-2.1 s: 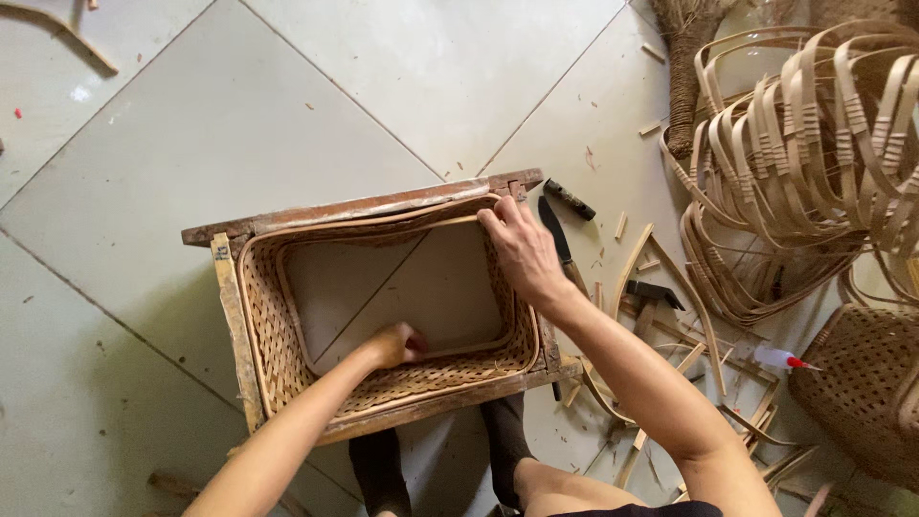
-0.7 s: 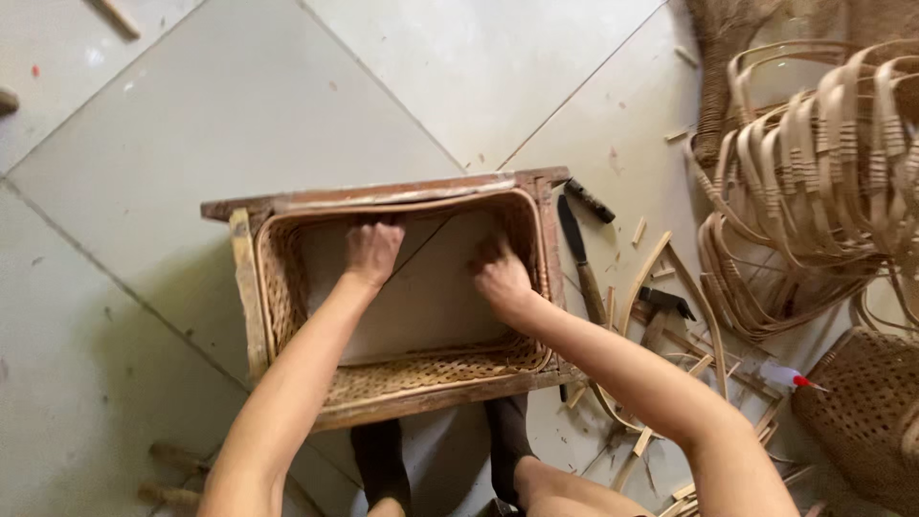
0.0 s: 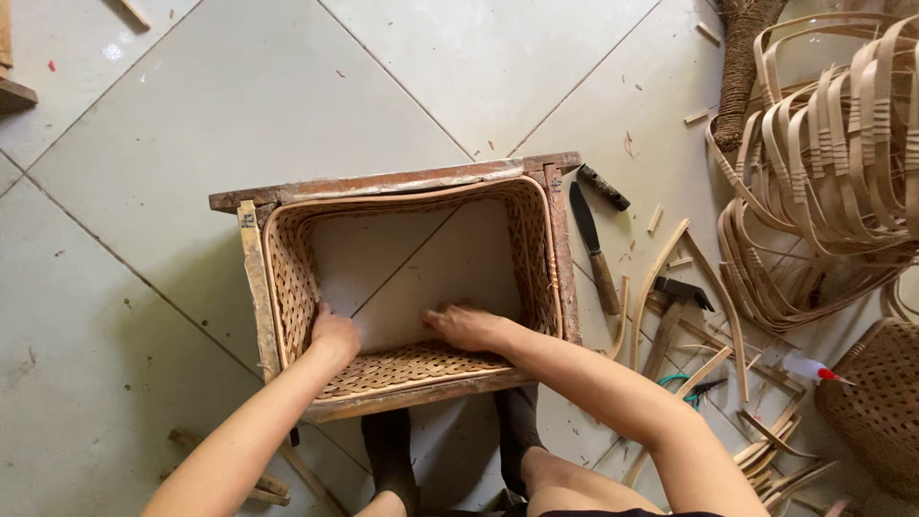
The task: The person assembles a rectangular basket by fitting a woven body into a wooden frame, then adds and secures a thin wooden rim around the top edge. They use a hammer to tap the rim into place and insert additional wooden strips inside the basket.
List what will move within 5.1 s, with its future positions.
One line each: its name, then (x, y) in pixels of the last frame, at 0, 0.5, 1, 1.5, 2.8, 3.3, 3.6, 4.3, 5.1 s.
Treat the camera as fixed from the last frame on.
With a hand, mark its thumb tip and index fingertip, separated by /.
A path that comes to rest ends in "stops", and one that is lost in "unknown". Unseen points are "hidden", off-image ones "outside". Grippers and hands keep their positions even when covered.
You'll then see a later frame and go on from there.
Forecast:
pale bamboo rim hoop: hidden hidden hidden hidden (912, 165) (490, 259) (467, 278) (431, 257) (434, 266)
left hand: (351, 336)/(346, 338) (349, 336)/(343, 343) (413, 395)/(416, 378) (393, 377)/(401, 360) (489, 375)/(493, 315) (290, 313)/(276, 272) (327, 382)/(325, 364) (351, 414)/(320, 373) (361, 408)/(325, 383)
right hand: (432, 319)/(420, 315) (434, 338)/(425, 333) (447, 382)/(449, 373) (429, 401)/(430, 387) (688, 306)/(686, 311) (473, 377)/(420, 352) (461, 383)/(416, 362) (429, 373)/(397, 358) (450, 335)/(426, 322)

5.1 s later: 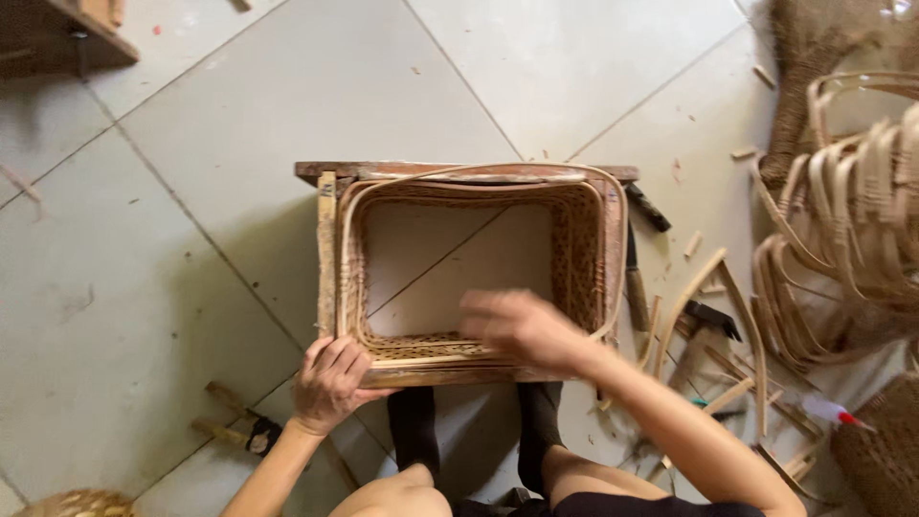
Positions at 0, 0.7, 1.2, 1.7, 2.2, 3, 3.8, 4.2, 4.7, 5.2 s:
pale bamboo rim hoop: (481, 264) (486, 261) (496, 256) (496, 258) (489, 264) (509, 258) (492, 262) (482, 263) stops
left hand: (396, 390)/(365, 360) (339, 352)/(325, 320) (350, 361)/(344, 333) (348, 363)/(340, 340) (348, 363)/(338, 338) (349, 361)/(311, 308) (382, 382)/(373, 348) (389, 391)/(369, 351) stops
right hand: (497, 328)/(475, 314) (448, 361)/(447, 351) (450, 358)/(449, 344) (448, 359)/(447, 341) (384, 371)/(386, 348) (414, 359)/(408, 340) (419, 379)/(404, 352) (433, 364)/(418, 353) stops

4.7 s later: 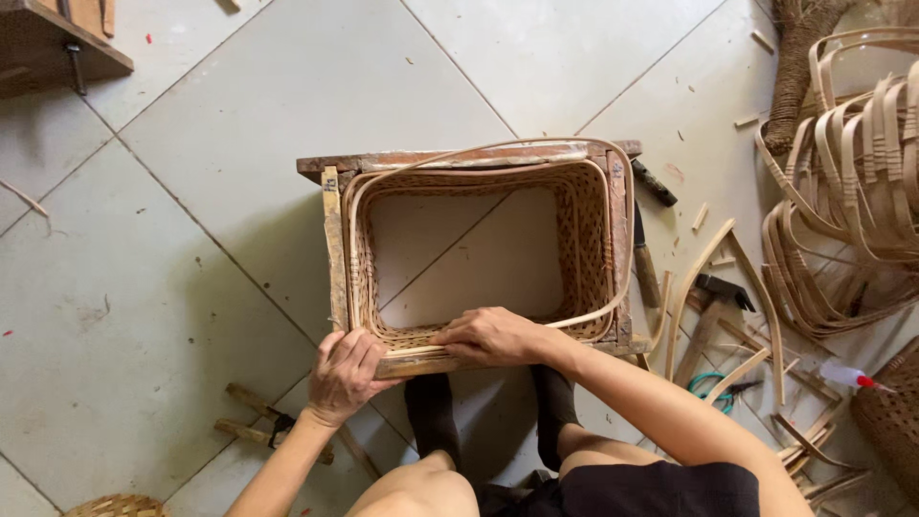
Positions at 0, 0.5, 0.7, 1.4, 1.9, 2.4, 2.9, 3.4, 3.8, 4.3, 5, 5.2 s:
pale bamboo rim hoop: (491, 248) (493, 249) (494, 248) (478, 255) (466, 227) (467, 248) (470, 255) (495, 242) (494, 231) (470, 231) (487, 239) (480, 234)
wooden clamp with black rubber band: (281, 428) (281, 428) (281, 428) (281, 428) (281, 428) (281, 428) (281, 428) (281, 428) (281, 428) (260, 386) (147, 334) (232, 307)
left hand: (407, 378)/(381, 347) (406, 375)/(384, 343) (409, 377)/(385, 343) (401, 382)/(377, 356) (402, 384)/(377, 358) (404, 383)/(379, 357) (402, 382)/(378, 357) (431, 368)/(399, 329) (439, 347)/(414, 307) (394, 325)/(383, 327) (425, 355)/(400, 317) (425, 362)/(393, 326)
right hand: (449, 352)/(434, 340) (448, 349)/(437, 340) (448, 348)/(436, 339) (530, 270)/(513, 254) (591, 163)/(595, 178) (588, 205)/(602, 215) (603, 364)/(591, 322) (612, 348)/(596, 314) (379, 297)/(338, 292) (212, 397)/(209, 364) (124, 324)/(88, 200) (210, 216)/(154, 170)

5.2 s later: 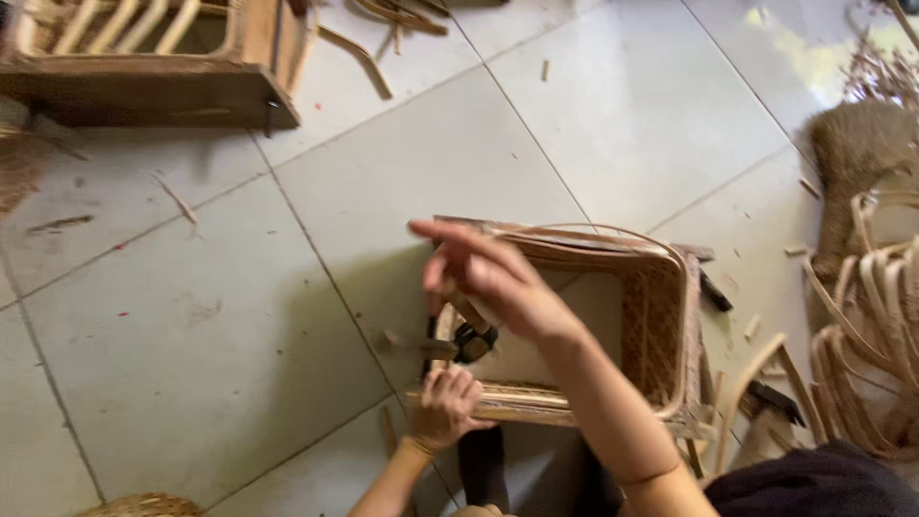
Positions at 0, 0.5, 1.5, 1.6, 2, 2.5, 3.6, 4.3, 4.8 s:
wooden clamp with black rubber band: (462, 336) (541, 358) (548, 348) (547, 348) (538, 332) (498, 352) (521, 331) (489, 308) (465, 322)
left hand: (497, 426)/(473, 385) (498, 427)/(467, 397) (499, 435)/(467, 398) (498, 435)/(467, 398) (493, 435)/(467, 398) (480, 411)/(468, 390) (498, 432)/(472, 396) (500, 435)/(468, 398) (490, 435)/(469, 396)
right hand: (474, 269)/(420, 228) (532, 330)/(545, 320) (559, 364)/(563, 325) (563, 356)/(574, 331) (562, 318)/(573, 313) (470, 338)/(467, 304) (505, 298)/(460, 266) (524, 282)/(458, 291) (470, 309)/(445, 301)

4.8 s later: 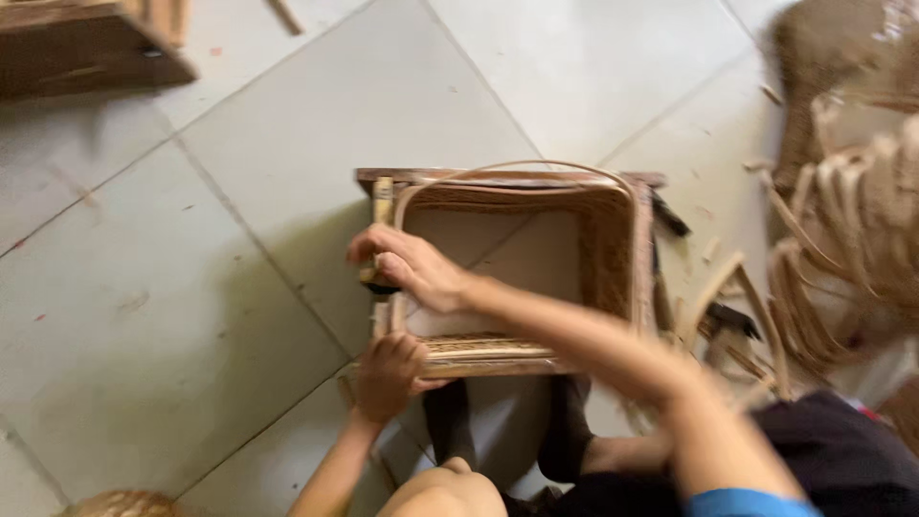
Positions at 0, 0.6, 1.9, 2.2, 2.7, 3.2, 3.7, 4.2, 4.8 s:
pale bamboo rim hoop: (515, 264) (499, 276) (508, 302) (508, 299) (506, 298) (508, 301) (500, 301) (488, 301) (486, 306)
wooden clamp with black rubber band: (379, 276) (397, 320) stops
left hand: (445, 383)/(419, 348) (440, 389)/(407, 361) (394, 256)/(368, 256) (393, 257)/(363, 257) (394, 255)/(368, 256) (531, 255)/(536, 198) (504, 241)/(518, 221) (510, 231)/(516, 221) (521, 273)/(520, 265)
right hand: (385, 260)/(366, 255) (610, 377)/(606, 351) (526, 236)/(521, 230) (530, 240)/(522, 233) (520, 224)/(509, 219) (522, 234)/(517, 225) (623, 273)/(654, 258) (624, 297)/(627, 287) (621, 280)/(622, 284)

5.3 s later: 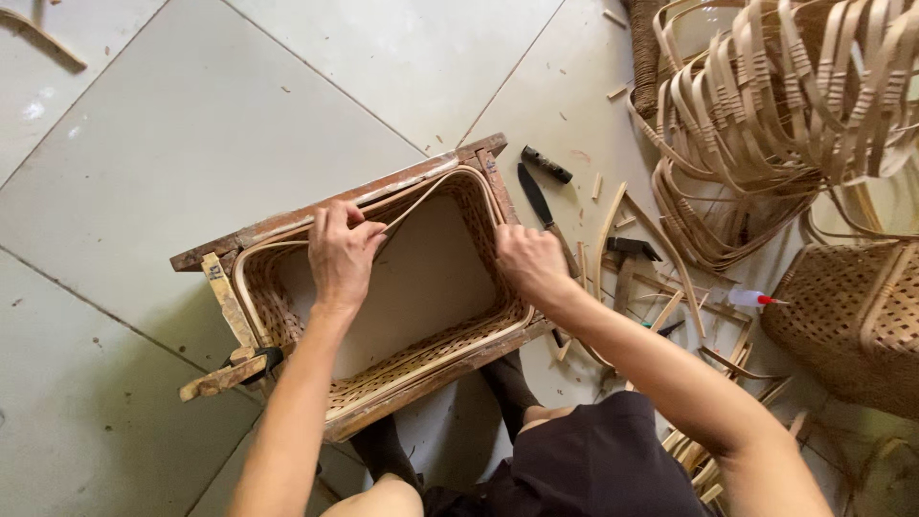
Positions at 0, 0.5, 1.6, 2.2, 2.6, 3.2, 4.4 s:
left hand: (384, 239)/(378, 232) (381, 237)/(380, 226) (418, 199)/(368, 187) (207, 248)/(184, 244) (253, 265)/(225, 274) (164, 345)/(161, 351) (423, 363)/(423, 340)
right hand: (512, 244)/(518, 241) (527, 342)/(513, 313) (401, 356)/(407, 338) (380, 217)/(366, 207) (370, 216)/(367, 209) (424, 312)/(421, 303) (529, 304)/(532, 303)

